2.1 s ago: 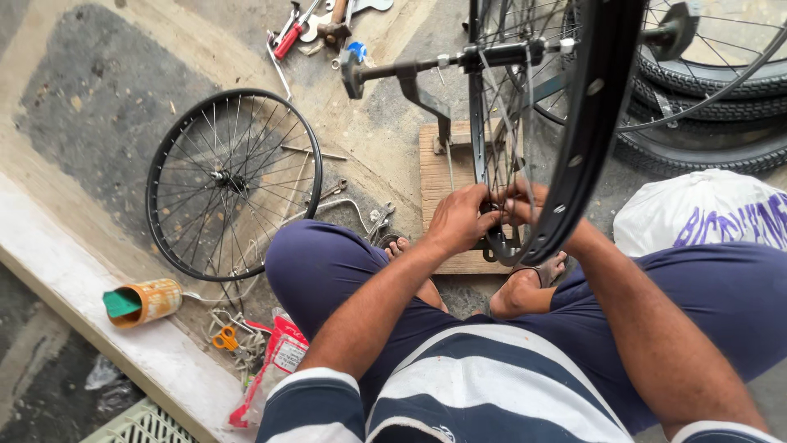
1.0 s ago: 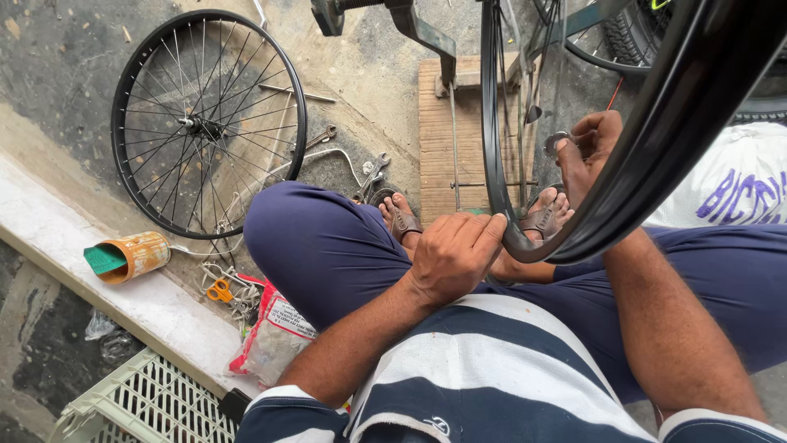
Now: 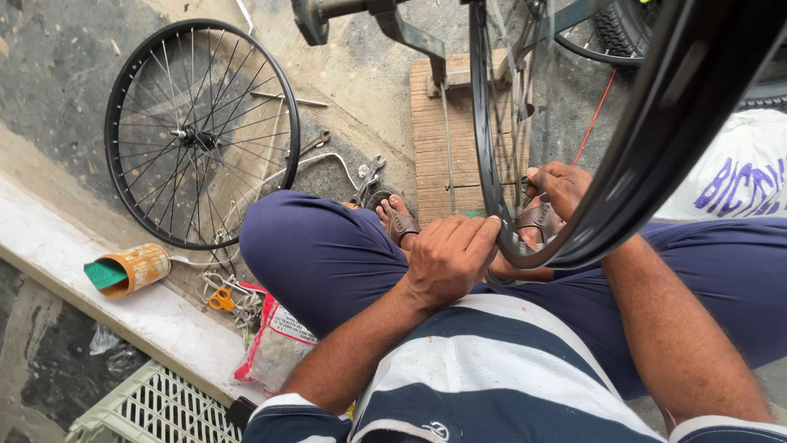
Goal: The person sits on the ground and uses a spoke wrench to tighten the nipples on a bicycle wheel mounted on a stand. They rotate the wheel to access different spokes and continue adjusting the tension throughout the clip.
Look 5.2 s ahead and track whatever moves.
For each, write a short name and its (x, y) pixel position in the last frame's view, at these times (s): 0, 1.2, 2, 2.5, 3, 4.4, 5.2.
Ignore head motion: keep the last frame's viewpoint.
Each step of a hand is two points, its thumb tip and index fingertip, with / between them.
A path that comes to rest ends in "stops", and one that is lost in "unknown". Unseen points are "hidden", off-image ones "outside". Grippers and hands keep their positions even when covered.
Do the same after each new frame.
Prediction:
black spoked bicycle wheel: (596, 105) (611, 85) (615, 64) (617, 69) (586, 92) (641, 54) (622, 63)
small round metal spoke wrench: (531, 187) (526, 187) (518, 188) (533, 179) (531, 203) (527, 187) (529, 184)
left hand: (497, 241)/(495, 217) (529, 159)/(519, 119) (519, 147)/(522, 121) (518, 150)/(529, 137) (538, 187)/(551, 164) (528, 159)/(502, 93) (530, 161)/(509, 95)
right hand: (531, 180)/(530, 177) (540, 186)/(528, 175) (510, 198)/(521, 186) (538, 179)/(529, 156) (554, 211)/(534, 191) (530, 201)/(522, 170) (531, 195)/(520, 176)

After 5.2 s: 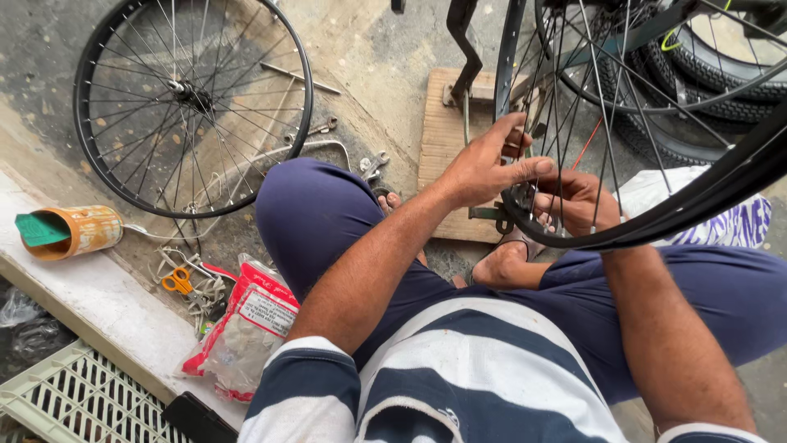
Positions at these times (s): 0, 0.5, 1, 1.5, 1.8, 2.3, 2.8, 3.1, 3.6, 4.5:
black spoked bicycle wheel: (627, 98) (631, 98) (632, 94) (629, 101) (619, 101) (598, 112) (616, 125) (609, 128) (639, 117) (662, 60)
small round metal spoke wrench: (531, 192) (531, 186) (530, 187) (526, 188) (524, 189) (542, 172) (560, 156) (556, 159) (539, 187) (538, 182)
left hand: (549, 165)/(524, 114) (546, 167)/(525, 114) (526, 151)/(527, 131) (536, 192)/(529, 183) (530, 196)/(519, 184) (622, 191)/(609, 167) (524, 242)/(524, 217) (519, 238)/(520, 217) (558, 153)/(530, 111) (556, 152)/(546, 124)
right hand: (534, 201)/(523, 185) (511, 192)/(523, 183) (536, 188)/(527, 172) (542, 208)/(532, 195) (540, 189)/(533, 183) (532, 169)/(535, 152) (567, 156)/(569, 145) (564, 161)/(567, 149) (545, 183)/(539, 168) (541, 190)/(544, 177)

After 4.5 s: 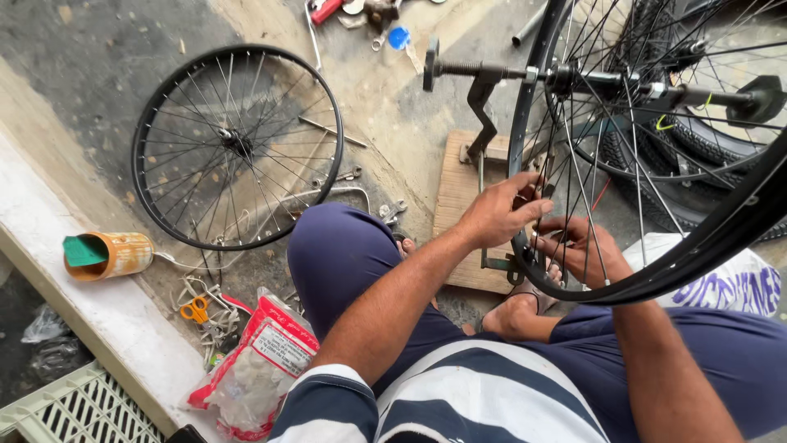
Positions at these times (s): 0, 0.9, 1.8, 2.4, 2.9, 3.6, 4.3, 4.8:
black spoked bicycle wheel: (639, 129) (634, 158) (627, 158) (624, 164) (626, 172) (631, 171) (625, 167) (619, 159)
small round metal spoke wrench: (535, 231) (541, 255) (532, 236) (536, 239) (538, 231) (532, 233) (533, 248) (545, 234)
left hand: (549, 203)/(541, 179) (549, 190)/(537, 168) (550, 209)/(530, 166) (551, 206)/(529, 165) (553, 209)/(532, 166) (559, 211)/(535, 154) (554, 206)/(534, 160) (528, 199)/(530, 196)
right hand: (538, 238)/(541, 227) (544, 262)/(534, 243) (534, 245)/(537, 230) (540, 239)/(537, 232) (519, 233)/(536, 221) (515, 241)/(531, 225) (532, 256)/(530, 240) (545, 236)/(542, 216)

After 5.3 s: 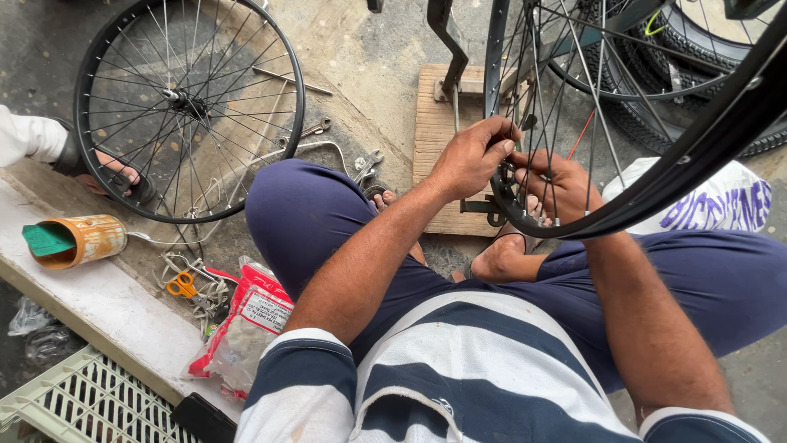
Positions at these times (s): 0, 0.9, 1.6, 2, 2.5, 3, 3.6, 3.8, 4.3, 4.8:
black spoked bicycle wheel: (615, 96) (621, 93) (622, 87) (628, 83) (633, 88) (632, 74) (627, 83) (633, 82) (631, 77) (621, 71)
small round metal spoke wrench: (508, 171) (515, 177) (529, 190) (524, 190) (506, 155) (507, 168) (512, 178) (516, 177) (522, 179) (518, 169)
left hand: (510, 144)/(515, 139) (526, 179)/(507, 152) (535, 205)/(543, 194) (530, 199)/(541, 176) (515, 165)/(511, 145) (514, 184)/(513, 163) (516, 191)/(521, 169) (521, 189)/(524, 165) (525, 196)/(533, 173) (537, 175)/(514, 159)
right hand: (521, 175)/(512, 164) (521, 211)/(535, 202) (541, 232)/(538, 219) (539, 234)/(536, 218) (539, 241)/(540, 228) (536, 240)/(535, 225) (541, 237)/(541, 217) (544, 239)/(543, 218) (548, 236)/(551, 223) (533, 227)/(532, 220)

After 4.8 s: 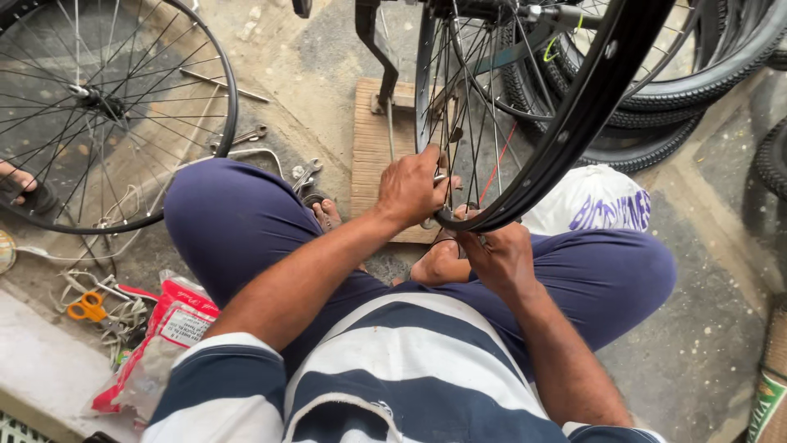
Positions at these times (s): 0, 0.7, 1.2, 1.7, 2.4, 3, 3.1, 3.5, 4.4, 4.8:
black spoked bicycle wheel: (523, 92) (515, 98) (515, 112) (507, 114) (531, 100) (535, 82) (538, 84) (534, 78) (530, 97) (530, 100)
small round metal spoke wrench: (439, 177) (444, 204) (446, 209) (456, 188) (441, 190) (441, 192) (443, 196) (439, 191) (434, 209) (435, 203)
left hand: (456, 183)/(436, 168) (453, 218)/(460, 204) (448, 222)/(449, 200) (440, 176)/(423, 140) (449, 175)/(433, 136) (451, 177)/(434, 141) (456, 176)/(437, 138) (516, 387)/(506, 350) outside outside
right hand: (455, 228)/(453, 221) (468, 209)/(464, 193) (454, 222)/(448, 193) (454, 201)/(449, 179) (437, 196)/(436, 179) (424, 210)/(441, 183) (421, 209)/(441, 181) (418, 206)/(450, 198) (406, 221)/(436, 211) (411, 214)/(443, 205)

